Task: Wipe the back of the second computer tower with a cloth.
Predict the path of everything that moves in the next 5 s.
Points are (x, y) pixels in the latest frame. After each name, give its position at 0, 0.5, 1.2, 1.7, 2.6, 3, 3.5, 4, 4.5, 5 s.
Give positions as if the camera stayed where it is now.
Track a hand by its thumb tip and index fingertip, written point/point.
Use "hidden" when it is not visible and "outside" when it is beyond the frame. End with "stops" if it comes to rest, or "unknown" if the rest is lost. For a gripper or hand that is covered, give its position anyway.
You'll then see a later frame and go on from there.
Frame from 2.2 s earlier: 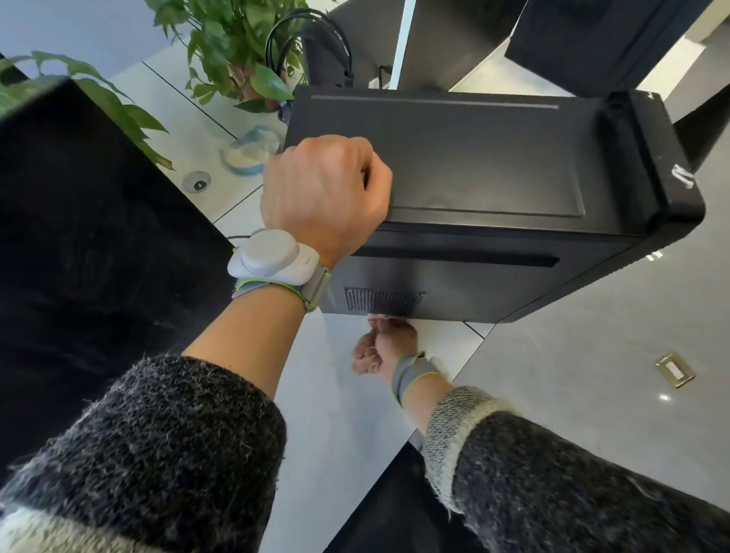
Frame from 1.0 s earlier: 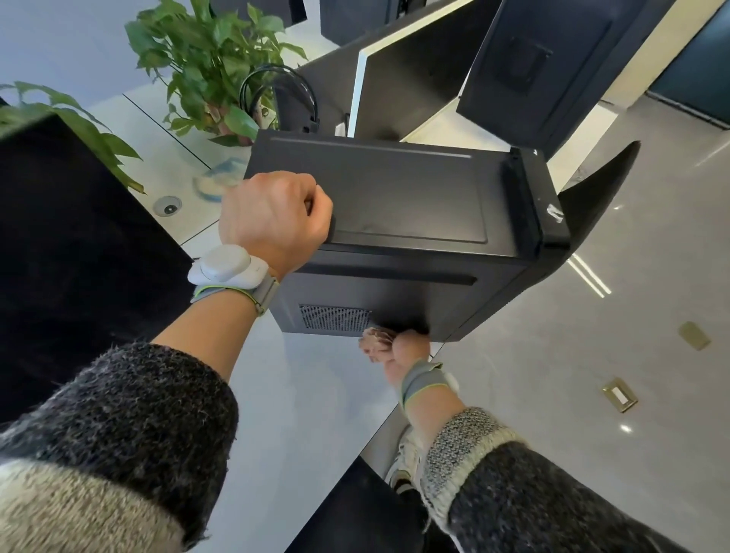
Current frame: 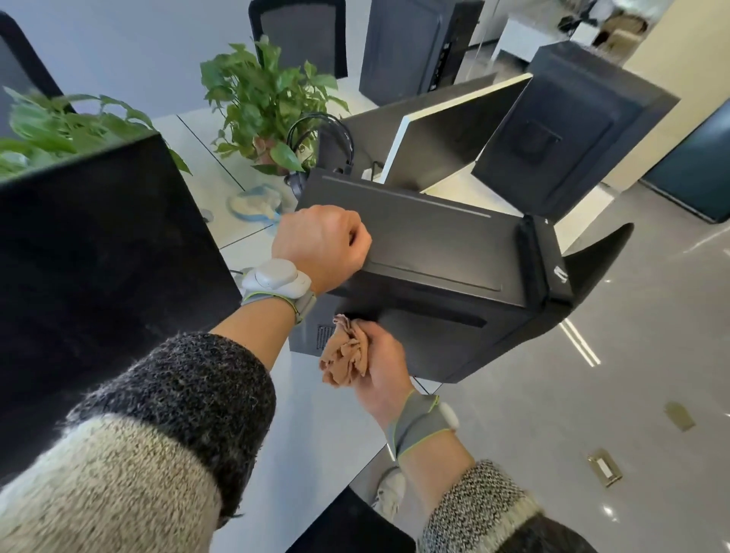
orange-brown cloth: (343, 352) (372, 298) (217, 273) (360, 277) (520, 283) (523, 293) (486, 348) (464, 457) (256, 431) (223, 394)
black computer tower with white sticker: (428, 279) (428, 279) (428, 279) (428, 279) (409, 281) (398, 280) (355, 298) (355, 287) stops
left hand: (356, 228)/(334, 246) (282, 233)/(257, 264) (251, 308)/(234, 339) (434, 390)/(417, 410) (538, 322)/(504, 363) (517, 334)/(463, 341) (446, 390)/(403, 381) (389, 434)/(353, 411) (226, 503)/(217, 492) (144, 519)/(139, 516)
right hand: (352, 325)/(338, 332) (368, 279)/(374, 258) (263, 289)/(233, 270) (423, 370)/(414, 375) (523, 274)/(510, 242) (522, 283)/(515, 284) (490, 328)/(477, 329) (442, 433)/(447, 440) (251, 418)/(258, 420) (247, 413)/(233, 406)

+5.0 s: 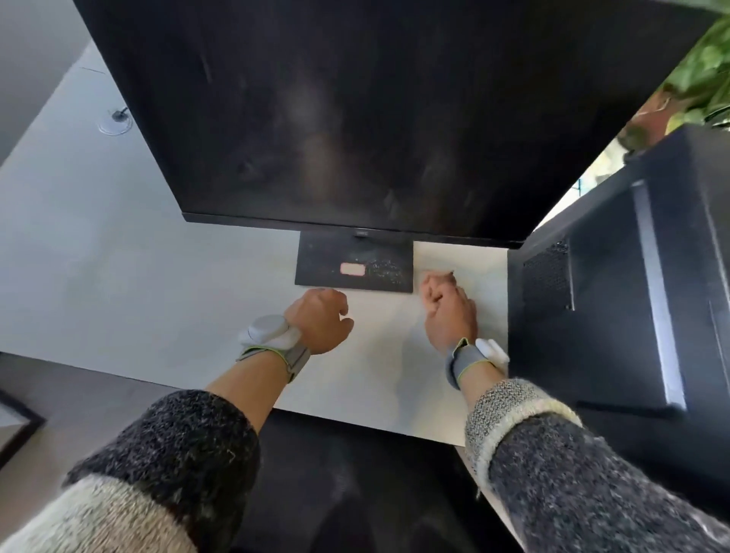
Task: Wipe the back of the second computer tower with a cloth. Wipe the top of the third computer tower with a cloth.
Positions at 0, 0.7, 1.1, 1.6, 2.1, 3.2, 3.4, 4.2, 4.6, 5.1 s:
orange-brown cloth: (435, 286) (336, 261) (309, 271) (280, 304) (429, 389) (452, 357) (456, 410) outside outside outside
left hand: (349, 316)/(343, 310) (291, 291)/(295, 267) (274, 301)/(286, 289) (257, 302)/(249, 304) (335, 325)/(346, 323) (407, 358)/(413, 363) (449, 385)/(450, 390) outside outside outside
right hand: (437, 317)/(432, 301) (358, 277)/(350, 261) (325, 289)/(307, 277) (298, 307)/(275, 296) (439, 382)/(425, 386) (456, 364)/(450, 355) (470, 415)/(464, 412) outside outside outside

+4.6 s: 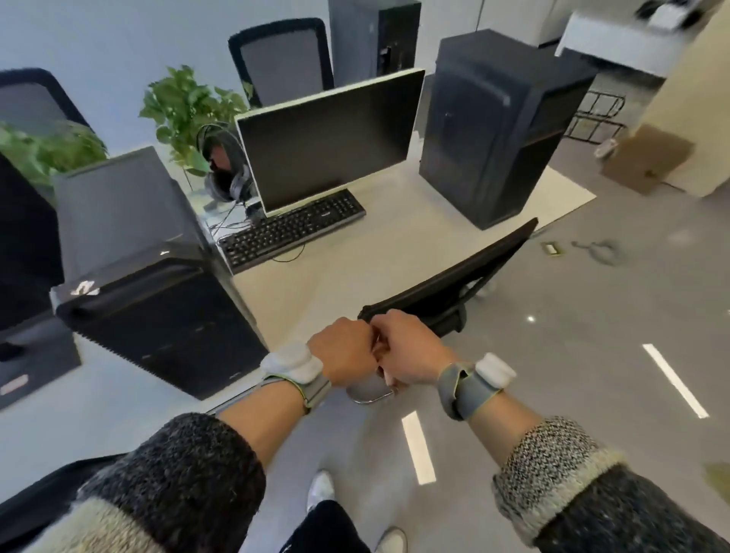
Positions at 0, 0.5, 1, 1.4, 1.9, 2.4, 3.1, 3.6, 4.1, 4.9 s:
orange-brown cloth: (388, 371) (526, 321) (605, 287) (650, 233) (662, 178) (661, 125) (591, 71) (509, 47) (457, 30) outside
left hand: (372, 349)/(364, 357) (512, 298)/(505, 302) (601, 275)/(591, 266) (653, 225)/(639, 226) (664, 164)/(664, 169) (662, 106)/(655, 121) (581, 54)/(578, 61) (516, 37)/(489, 45) (462, 30)/(459, 30) outside
right hand: (385, 348)/(377, 352) (527, 303)/(513, 304) (599, 272)/(596, 267) (656, 213)/(651, 212) (669, 176)/(659, 166) (663, 119)/(661, 119) (581, 62)/(578, 66) (503, 39)/(497, 41) (458, 34)/(450, 35) outside

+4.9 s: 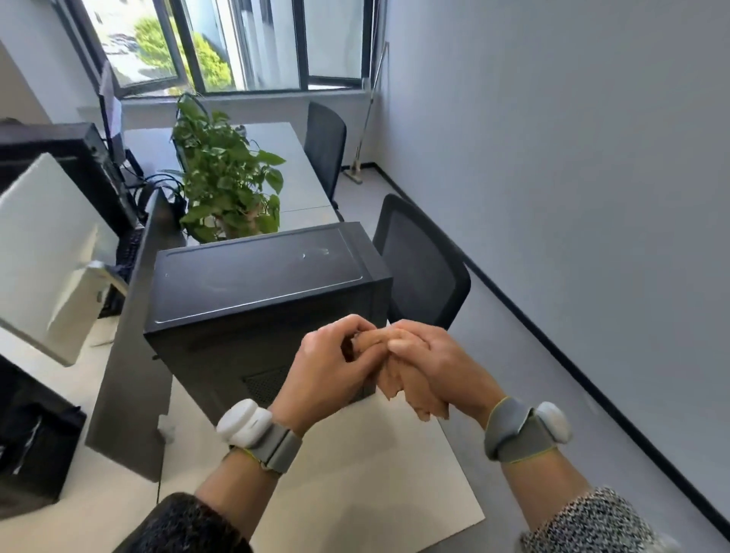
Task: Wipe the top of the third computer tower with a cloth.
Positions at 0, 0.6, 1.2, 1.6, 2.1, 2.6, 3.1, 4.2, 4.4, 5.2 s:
orange-brown cloth: (405, 377) (378, 266) (374, 261) (365, 269) (367, 257) (352, 253) (353, 243) (342, 238) (337, 232) (337, 240)
left hand: (389, 345)/(383, 340) (297, 272)/(309, 263) (295, 239)/(289, 236) (294, 241)/(286, 240) (298, 244)/(287, 240) stops
right hand: (389, 334)/(376, 345) (380, 262)/(369, 259) (370, 249)/(373, 255) (360, 261)/(367, 264) (363, 246)/(371, 250) (349, 246)/(355, 251) (348, 236)/(355, 241) (336, 232)/(343, 235) (331, 226)/(337, 227) (333, 232)/(339, 237)

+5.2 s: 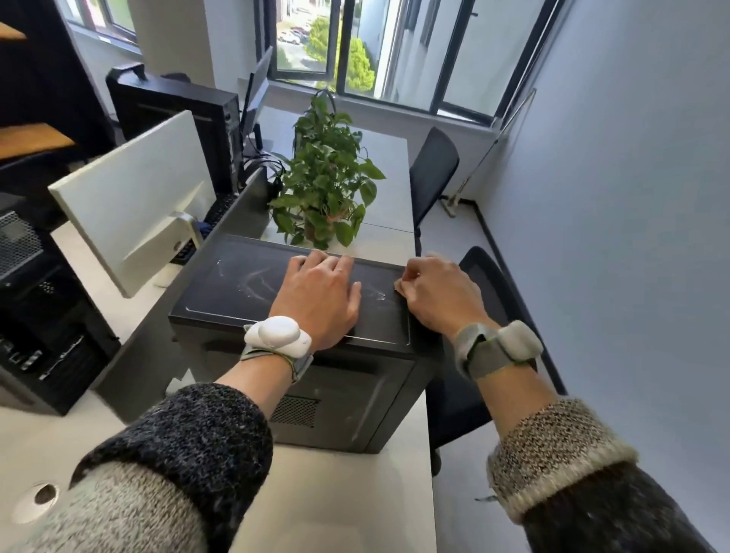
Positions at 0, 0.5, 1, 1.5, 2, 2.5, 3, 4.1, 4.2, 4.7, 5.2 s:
orange-brown cloth: (399, 286) (400, 298) (398, 311) (394, 313) (390, 315) (391, 296) (389, 268) (378, 269) (381, 290) (381, 318) (378, 335)
right hand: (398, 277)/(402, 283) (398, 289)/(402, 296) (397, 303)/(403, 313) (395, 303)/(399, 311) (394, 304)/(398, 311) (392, 288)/(396, 293) (386, 262)/(390, 266) (377, 262)/(382, 263) (380, 278)/(384, 283) (380, 307)/(385, 315) (377, 322)/(381, 331)

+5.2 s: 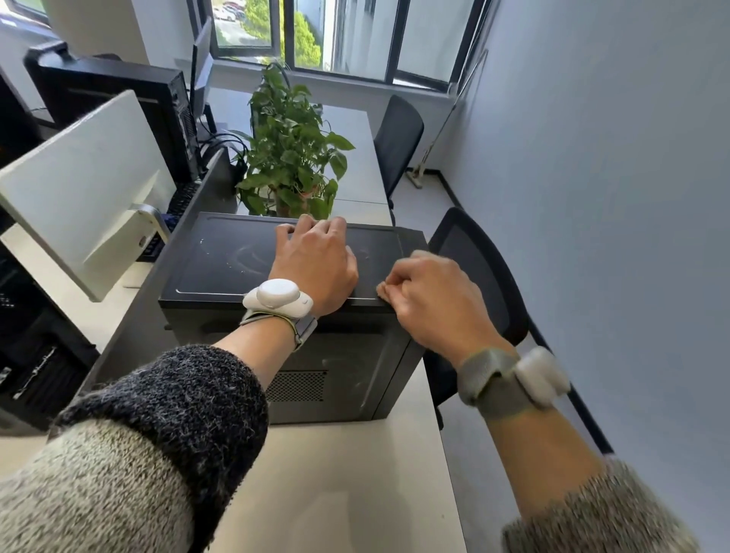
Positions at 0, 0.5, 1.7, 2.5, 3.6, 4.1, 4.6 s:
orange-brown cloth: (383, 292) (381, 294) (359, 274) (362, 241) (358, 232) (354, 238) (355, 245)
left hand: (346, 245)/(338, 238) (263, 232)/(265, 224) (282, 240)/(266, 236) stops
right hand: (381, 279)/(385, 288) (383, 278)/(386, 291) (359, 262)/(367, 270) (361, 234)/(368, 233) (357, 226)/(362, 229) (350, 231)/(358, 233) (353, 235)/(359, 238)

